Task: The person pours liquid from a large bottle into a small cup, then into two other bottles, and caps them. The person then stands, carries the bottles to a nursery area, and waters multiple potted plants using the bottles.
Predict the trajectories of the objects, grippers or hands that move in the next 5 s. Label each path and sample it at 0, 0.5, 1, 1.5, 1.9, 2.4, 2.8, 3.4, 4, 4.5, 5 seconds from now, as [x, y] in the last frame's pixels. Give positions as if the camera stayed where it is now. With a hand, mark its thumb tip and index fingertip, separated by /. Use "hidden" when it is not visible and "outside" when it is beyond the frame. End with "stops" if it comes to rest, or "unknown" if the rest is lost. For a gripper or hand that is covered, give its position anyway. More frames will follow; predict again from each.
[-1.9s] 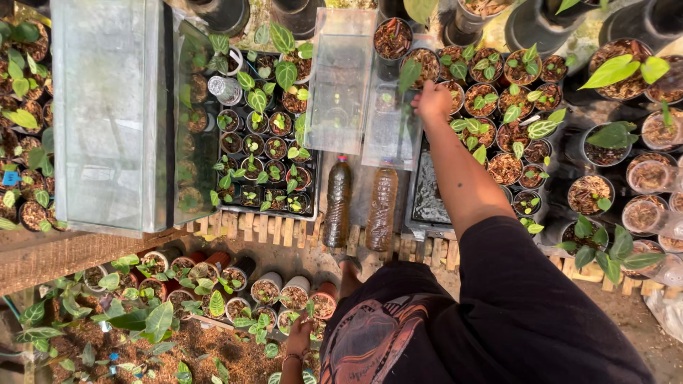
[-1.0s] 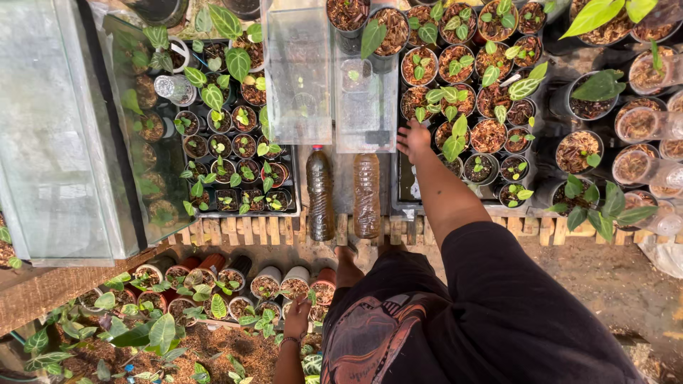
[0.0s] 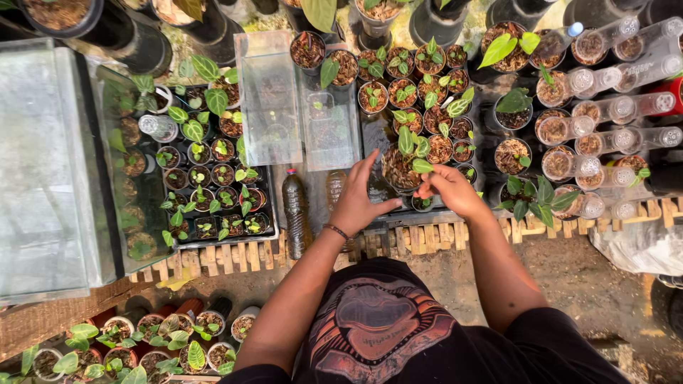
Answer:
bark-filled pot with veined leaves: [402, 167] [325, 123] [313, 94] [310, 89] stops
small translucent seedling pot: [424, 201] [424, 201] [424, 201] [424, 201] [424, 201] [424, 201] [424, 200] [382, 156] [341, 103] stops
left hand: [398, 205]/[375, 153] [285, 290]/[276, 280] [249, 334]/[247, 329] [246, 316]/[244, 313] [267, 303]/[266, 294] [282, 302]/[279, 295] [292, 291]/[283, 284] [285, 308]/[279, 302] [291, 318]/[284, 313] [289, 307]/[281, 303] [302, 311]/[298, 300]
right hand: [429, 174]/[422, 179] [334, 133]/[331, 139] [315, 110]/[312, 115] [334, 154]/[335, 160] [402, 189]/[392, 193] [403, 199]/[395, 202] [419, 207]/[412, 208] [386, 172]/[380, 174] [361, 149]/[358, 150] [344, 135]/[351, 126] [381, 193]/[378, 193]

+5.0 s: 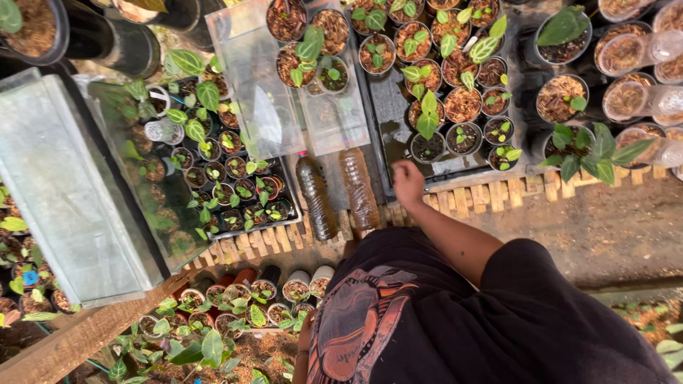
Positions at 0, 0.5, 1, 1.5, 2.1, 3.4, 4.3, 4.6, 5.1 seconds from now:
gray pot of dark soil with tiny sprout: [428, 147] [427, 149] [367, 126] [316, 104] stops
pot with two long green leaves: [426, 115] [426, 115] [426, 115] [426, 115] [426, 113] [352, 106] stops
gray pot with small green seedling: [463, 139] [463, 139] [463, 139] [463, 139] [463, 139] [463, 139] [449, 146] [376, 152] [325, 144]
left hand: [326, 299]/[323, 286] [313, 291]/[306, 284] [322, 304]/[317, 297] [324, 308]/[320, 300] [316, 290]/[310, 284] stops
right hand: [398, 164]/[395, 165] [434, 156]/[436, 152] [386, 136]/[385, 129] [330, 114]/[331, 110] [440, 123]/[433, 122] [373, 126]/[376, 118] [454, 154]/[455, 151] [395, 160]/[397, 150] [340, 150]/[343, 139]

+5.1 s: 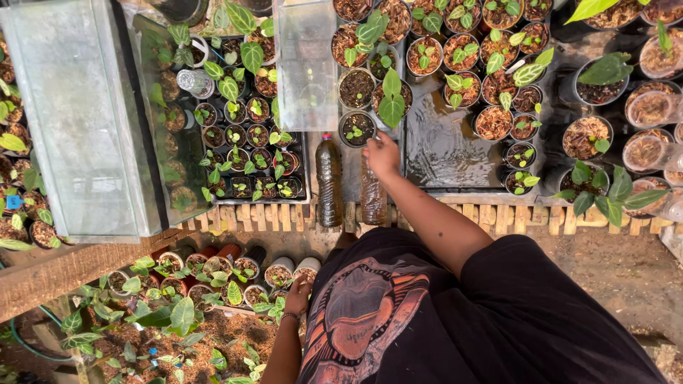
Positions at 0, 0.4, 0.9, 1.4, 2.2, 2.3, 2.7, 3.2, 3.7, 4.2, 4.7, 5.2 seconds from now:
small black pot with bright leaves: [520, 182] [520, 182] [519, 181] [423, 156] [389, 135] stops
small black pot with yellow-green sprouts: [521, 156] [521, 156] [521, 156] [521, 156] [521, 156] [521, 156] [521, 156] [520, 150] [513, 148] [502, 115] outside outside
small pot of reddish bark with seedling: [524, 127] [524, 127] [524, 127] [524, 127] [524, 127] [524, 127] [524, 127] [525, 126] [523, 127] [494, 78] outside outside
left hand: [313, 276]/[308, 271] [316, 271]/[311, 264] [314, 265]/[310, 257] [316, 270]/[312, 262] [319, 268]/[315, 261] [319, 267]/[315, 260] [324, 259]/[317, 252] [321, 255]/[314, 248] [317, 261]/[310, 253] [317, 256]/[310, 251] [295, 265]/[283, 261] [299, 283]/[295, 283]
right hand: [369, 139]/[372, 130] [421, 166]/[418, 163] [512, 181]/[522, 187] [429, 163]/[435, 151] [394, 143]/[403, 125] [392, 145]/[402, 126] [464, 157]/[467, 154] [503, 156]/[528, 135] [497, 155]/[521, 141] [479, 129]/[504, 98] [296, 5]/outside [308, 3]/outside

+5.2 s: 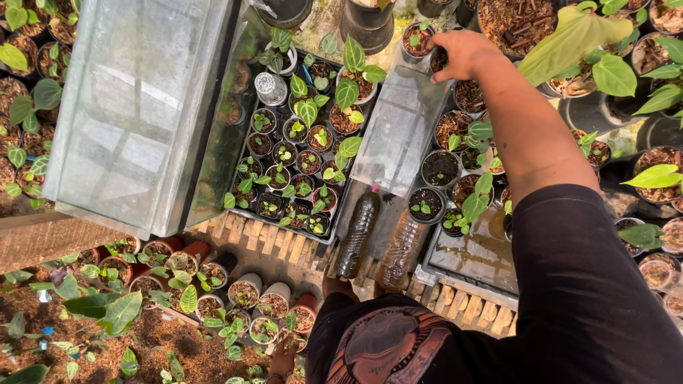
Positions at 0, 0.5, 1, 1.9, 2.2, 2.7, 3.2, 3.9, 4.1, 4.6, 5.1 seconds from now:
small black pot with yellow-green sprouts: [439, 60] [446, 50] [452, 54] stops
white pot with bark and seedling: [493, 156] [493, 156] [493, 156] [490, 157] [486, 158] [501, 180] [523, 196] [390, 117] stops
dark pot with bark and leafy seedling: [526, 167] [526, 167] [526, 167] [524, 167] [521, 167] [542, 169] [564, 150] [410, 78] stops
left hand: [303, 334]/[294, 329] [307, 326]/[297, 326] [326, 318]/[322, 306] [341, 335]/[331, 323] [336, 340]/[324, 331] [335, 340]/[329, 330] [321, 323]/[315, 313] [300, 337]/[293, 327] [302, 332]/[294, 325] [304, 335]/[298, 331] [310, 329]/[305, 320]
right hand: [435, 82]/[432, 42] [437, 74]/[442, 24] [524, 184]/[525, 186] [497, 171]/[505, 175] [498, 170]/[505, 170] [524, 185]/[527, 181] [552, 185]/[555, 176] [412, 104]/[409, 95] [412, 103]/[410, 95] [411, 95]/[430, 81] [421, 203]/[422, 203]

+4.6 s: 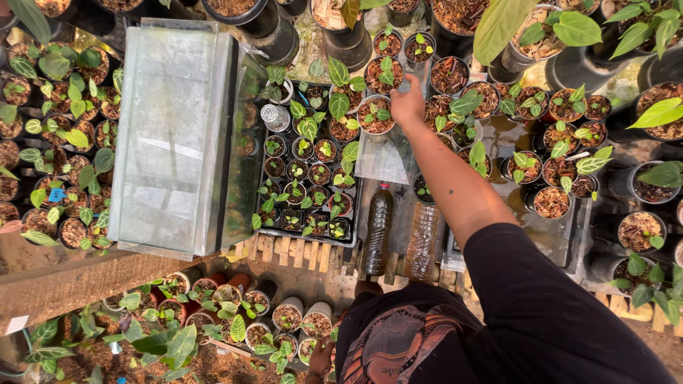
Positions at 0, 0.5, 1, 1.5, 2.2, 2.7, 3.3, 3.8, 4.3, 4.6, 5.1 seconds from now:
dark pot with light green leaves: [524, 167] [524, 167] [524, 167] [521, 166] [523, 168] [530, 168] [457, 187] [365, 163] [365, 158] stops
pot with striped leaves and white label: [559, 172] [559, 172] [559, 172] [560, 168] [561, 170] [566, 169] [494, 170] [400, 152] stops
left hand: [338, 331]/[333, 330] [342, 324]/[338, 319] [362, 307]/[354, 300] [360, 331]/[350, 326] [350, 350]/[342, 346] [349, 336]/[339, 332] [406, 233]/[397, 201] [377, 185]/[347, 163] [371, 178]/[353, 151] [371, 177]/[349, 145] [366, 180]/[341, 147]
right hand: [392, 92]/[407, 76] [418, 181]/[420, 182] [529, 186]/[542, 184] [534, 173]/[546, 174] [538, 173]/[544, 172] [548, 168]/[550, 169] [485, 188]/[484, 185] [387, 165]/[392, 164] [392, 175]/[397, 175] [411, 173]/[424, 165] [423, 191]/[431, 185]

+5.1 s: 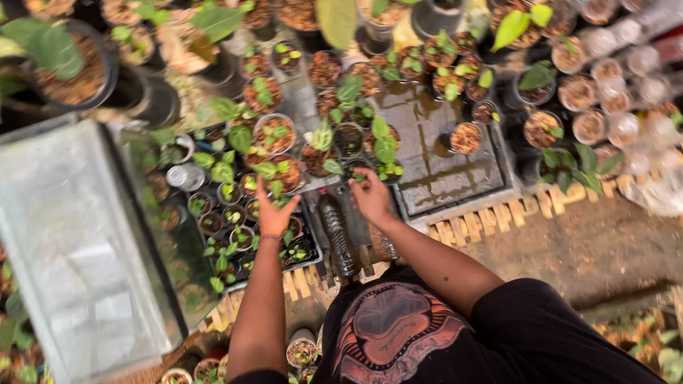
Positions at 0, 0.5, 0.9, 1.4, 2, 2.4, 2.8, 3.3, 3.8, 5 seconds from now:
leafless pot of bark chips: [465, 138] [466, 138] [465, 135] [370, 67] [299, 83] [302, 83] [303, 86] [298, 85] stops
left hand: [298, 196]/[259, 177] [328, 269]/[319, 263] [337, 296]/[323, 292] [351, 304]/[337, 302] [326, 320]/[321, 324] [232, 144]/[229, 140] [248, 101]/[249, 97] [240, 101]/[239, 96] [239, 107]/[243, 103] [238, 114]/[262, 134]
right hand: [354, 182]/[359, 173] [481, 142]/[487, 137] [476, 133]/[475, 128] [391, 62]/[385, 59] [317, 79]/[312, 78] [320, 80]/[318, 80] [319, 83]/[317, 84] [316, 83]/[317, 76] [311, 83]/[314, 76] [282, 121]/[291, 126]

